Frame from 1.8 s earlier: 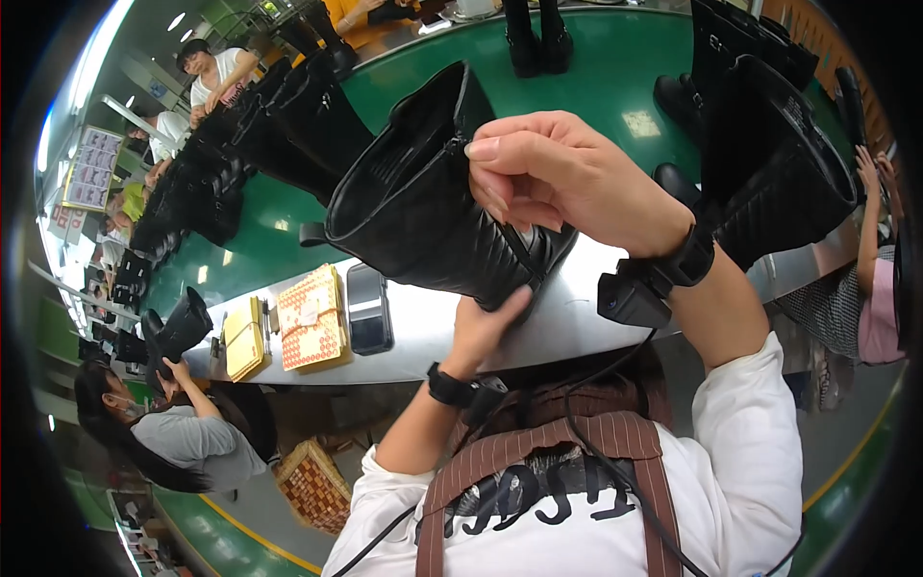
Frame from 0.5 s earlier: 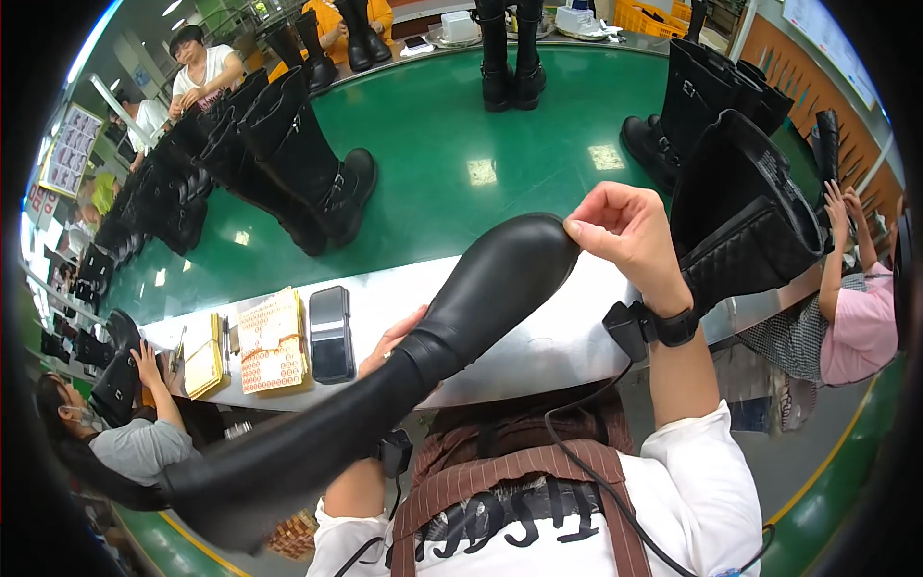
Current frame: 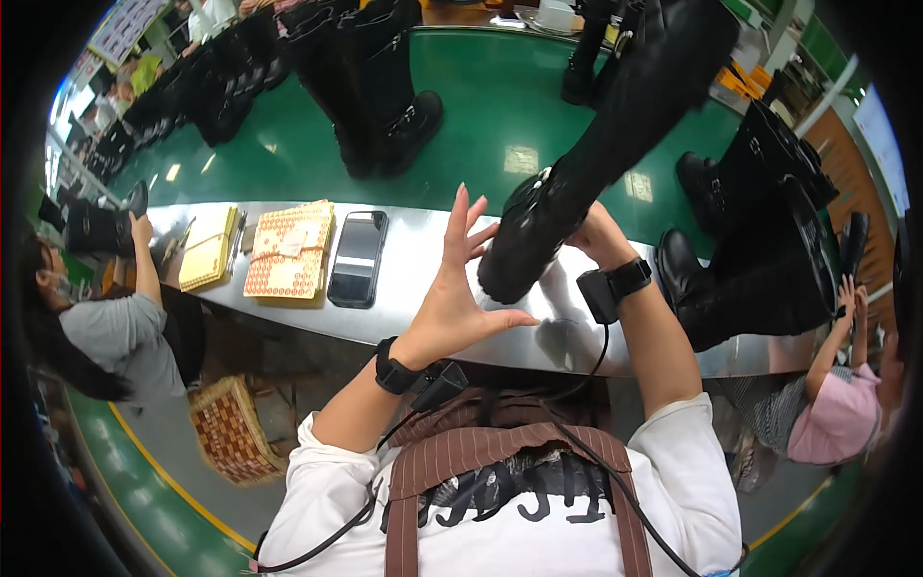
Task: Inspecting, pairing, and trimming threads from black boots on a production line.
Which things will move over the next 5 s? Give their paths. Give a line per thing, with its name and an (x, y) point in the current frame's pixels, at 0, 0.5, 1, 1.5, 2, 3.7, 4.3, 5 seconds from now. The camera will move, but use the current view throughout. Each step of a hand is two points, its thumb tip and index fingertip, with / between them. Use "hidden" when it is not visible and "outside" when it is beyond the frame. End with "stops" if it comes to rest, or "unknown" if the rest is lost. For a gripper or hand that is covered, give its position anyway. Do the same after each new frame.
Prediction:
tall black buckled boot: (591, 159) (460, 176) (405, 185) (420, 193) (420, 193) (420, 193) (420, 193) hidden
tall black buckled boot: (750, 281) (750, 281) (750, 267) (708, 256) (713, 264) (724, 284) (601, 154) (404, 243)
left hand: (537, 323)/(458, 186) (484, 270)/(466, 248) (442, 268)/(420, 255) (559, 323)/(548, 307) (617, 319)/(608, 330) (581, 203)/(553, 162) (592, 246)/(626, 262) (594, 328)/(590, 364)
right hand: (560, 183)/(544, 187) (575, 254)/(593, 210) (793, 292)/(821, 309) (784, 298)/(823, 272) (630, 349)/(643, 323) (656, 332)/(669, 299) (658, 273)/(675, 231) (669, 223)/(652, 210)

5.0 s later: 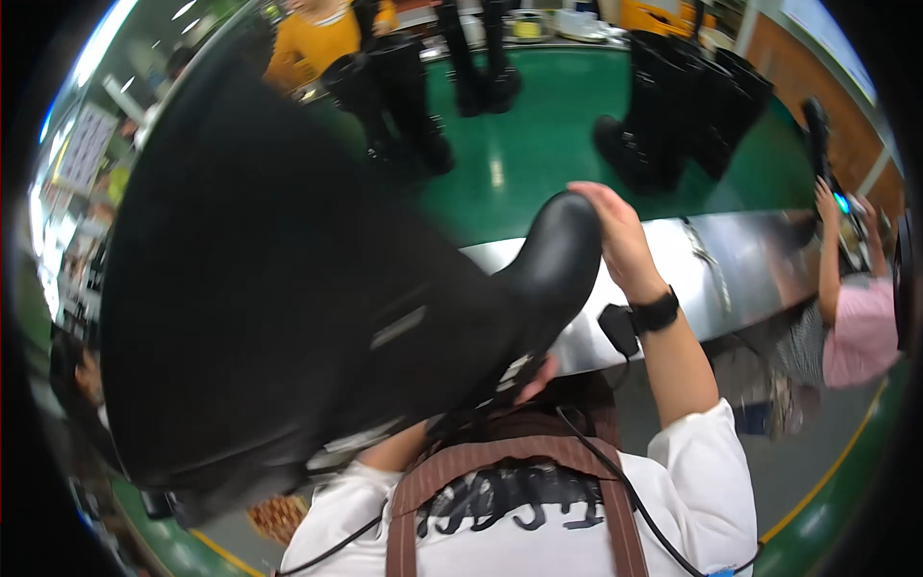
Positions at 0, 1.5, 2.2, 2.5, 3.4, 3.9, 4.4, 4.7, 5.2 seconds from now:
tall black buckled boot: hidden (548, 308) (423, 132) (424, 132) (432, 131) (407, 157) (554, 166) (572, 191) (588, 203)
tall black buckled boot: (346, 303) (640, 261) (527, 126) (518, 121) (524, 114) (505, 139) (668, 227) (653, 266) (663, 301)
left hand: (534, 334)/(542, 369) (428, 223)/(461, 211) (404, 220)/(439, 205) (400, 220)/(432, 206) (402, 219)/(427, 207) (448, 208)/(450, 190) (454, 227)/(488, 215) (483, 244)/(522, 239) (495, 252)/(532, 254)
right hand: (585, 204)/(567, 196) (551, 202)/(511, 205) (559, 202)/(522, 201) (563, 199)/(534, 197) (567, 194)/(540, 194) (519, 235)/(548, 176) (620, 222)/(646, 153) (659, 180)/(662, 50) (690, 171)/(648, 110)

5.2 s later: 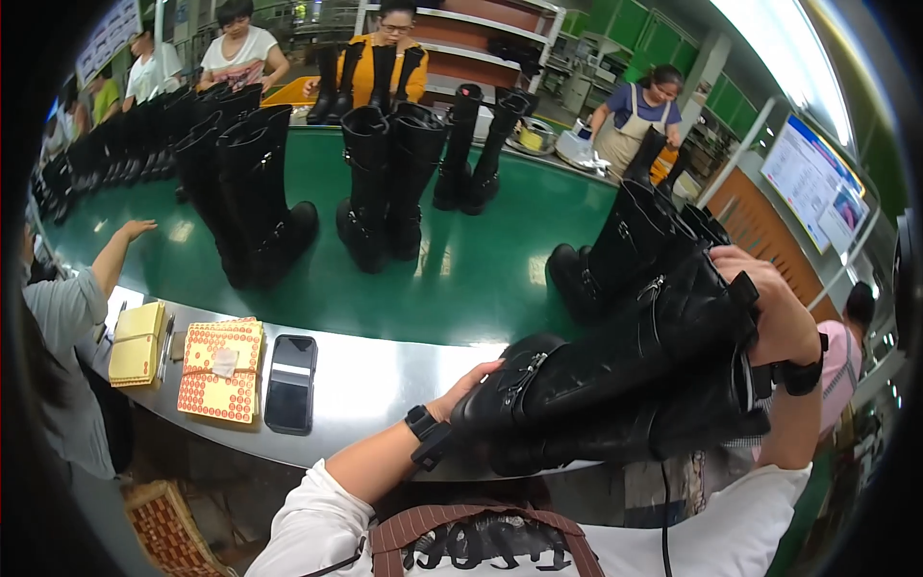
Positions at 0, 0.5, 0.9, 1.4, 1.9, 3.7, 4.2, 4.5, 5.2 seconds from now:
tall black buckled boot: (620, 346) (538, 243) (536, 180) (522, 179) (519, 168) stops
tall black buckled boot: (642, 421) (580, 286) (560, 195) (554, 185) stops
tall black buckled boot: (613, 252) (613, 252) (613, 252) (613, 252) (613, 252) (613, 252) (613, 252) (613, 252) (591, 244)
tall black buckled boot: (665, 257) (665, 257) (665, 257) (665, 257) (665, 257) (665, 257) (665, 257) (665, 257) (617, 266)
left hand: (496, 360)/(529, 368) (427, 321)/(449, 328) (439, 339)/(454, 346) (440, 346)/(452, 352) (471, 327)/(496, 340) unknown
right hand: (716, 346)/(708, 305) (604, 161)/(624, 167) (576, 130)/(586, 132) (550, 132)/(555, 116) (565, 330)/(567, 319) (583, 414)/(581, 409) (583, 417)/(582, 410) (641, 301)/(664, 256) (622, 219)/(640, 201)

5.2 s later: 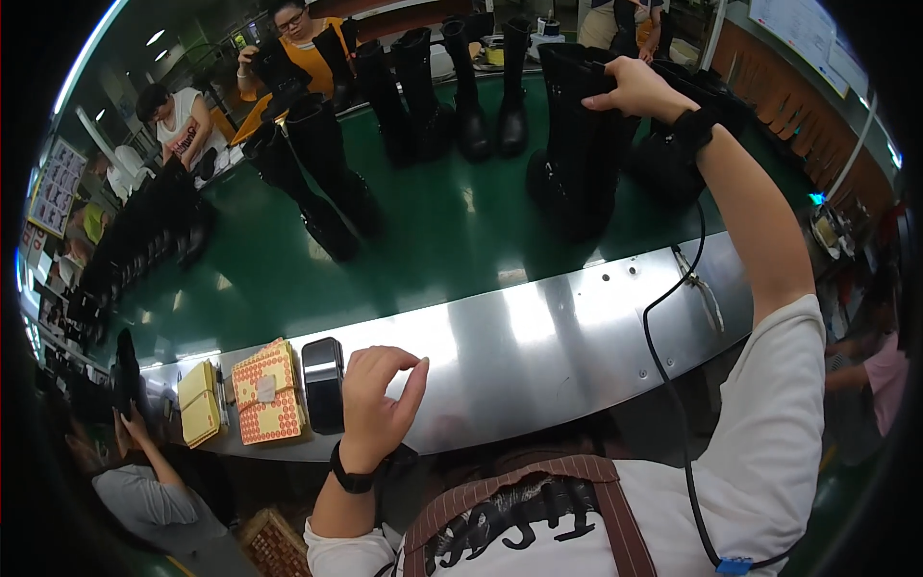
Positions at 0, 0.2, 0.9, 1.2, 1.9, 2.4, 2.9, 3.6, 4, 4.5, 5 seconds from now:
tall black buckled boot: (570, 144) (532, 194) (402, 279) (393, 285) (400, 335) (414, 394) (402, 305) (396, 282) (380, 294) (388, 299) (388, 299)
tall black buckled boot: (606, 159) (581, 198) (584, 253) (585, 231) (664, 257) (664, 257) (664, 257) (664, 257) (664, 257) (657, 259) (672, 241)
left hand: (424, 367)/(414, 366) (502, 353)/(442, 266) (486, 361)/(473, 339) (470, 375)/(453, 342) (395, 444)/(233, 384) (424, 528)/(440, 513) (419, 367)/(289, 398) (467, 380)/(439, 349) (465, 374)/(441, 353) (490, 402)/(469, 409) (597, 343)/(588, 343)
right hand: (586, 106)/(605, 78) (568, 132)/(587, 93) (562, 369)/(595, 290) (586, 313)/(589, 296) (593, 366)/(596, 342) (469, 289)/(462, 274) (491, 354)/(494, 344) (471, 341)/(462, 363) (459, 320)/(443, 333) (705, 309)/(743, 315) (668, 339)/(706, 272)

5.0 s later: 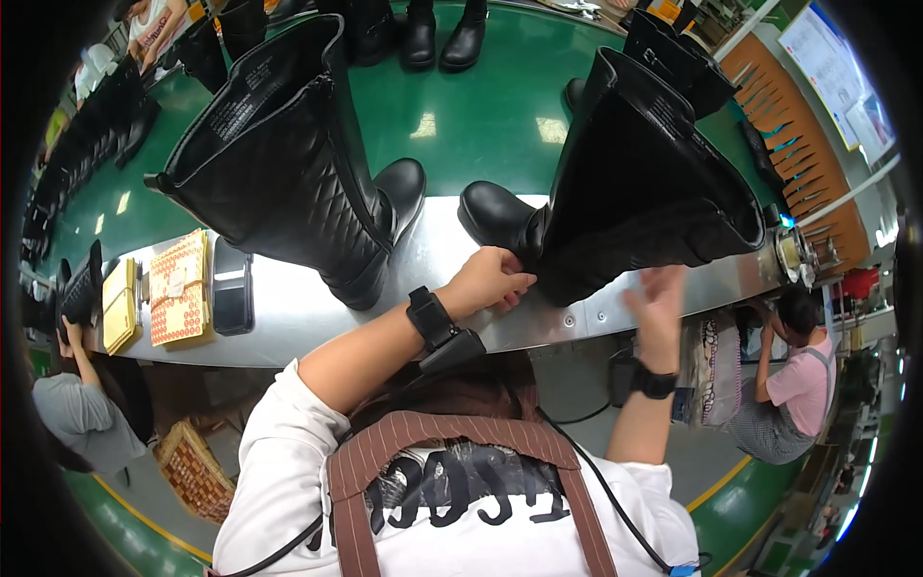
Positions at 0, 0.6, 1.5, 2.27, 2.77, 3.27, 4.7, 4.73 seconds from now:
tall black buckled boot: (296, 180) (296, 180) (296, 180) (278, 105) (472, 206) (452, 236) (375, 59) (375, 60)
tall black buckled boot: (635, 195) (617, 189) (614, 193) (596, 122) (650, 213) (593, 258) (475, 57) (474, 57)
left hand: (531, 278)/(522, 277) (535, 270)/(532, 293) (432, 325)/(403, 334) (390, 153)/(391, 128) (353, 134)/(391, 124) (346, 150)/(401, 145) (331, 149)/(369, 143) (332, 149)/(370, 143)
right hand: (613, 289)/(667, 232) (548, 294)/(556, 266) (542, 300)/(545, 262) (486, 167)/(486, 137) (486, 191)/(465, 166) (504, 170)/(471, 154) (521, 146)/(494, 142) (520, 147)/(494, 142)

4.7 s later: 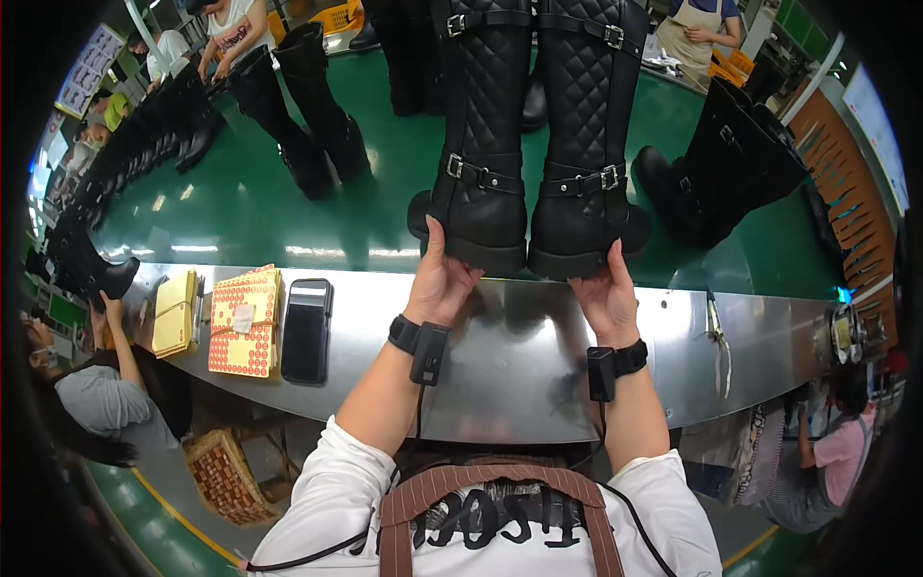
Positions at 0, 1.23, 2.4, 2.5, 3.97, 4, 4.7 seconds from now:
tall black buckled boot: (483, 130) (516, 146) (596, 68) (590, 46) (578, 56) stops
tall black buckled boot: (584, 137) (620, 163) (641, 50) (633, 36) (615, 66) stops
tall black buckled boot: (710, 166) (710, 166) (710, 166) (710, 166) (688, 159) (686, 157) (579, 239)
tall black buckled boot: (757, 180) hidden hidden hidden (737, 162) (735, 163) (687, 305)
left hand: (427, 217)/(465, 211) (446, 228)/(512, 219) (442, 267)/(463, 270) (443, 271)/(464, 274) (453, 264)/(466, 267) (453, 264)/(465, 267) (597, 367)/(597, 328)
right hand: (620, 240)/(593, 229) (600, 264)/(598, 224) (595, 102)/(631, 108) (587, 82)/(624, 79) (734, 143)/(752, 133) (733, 140)/(751, 130) (826, 382)/(855, 320)

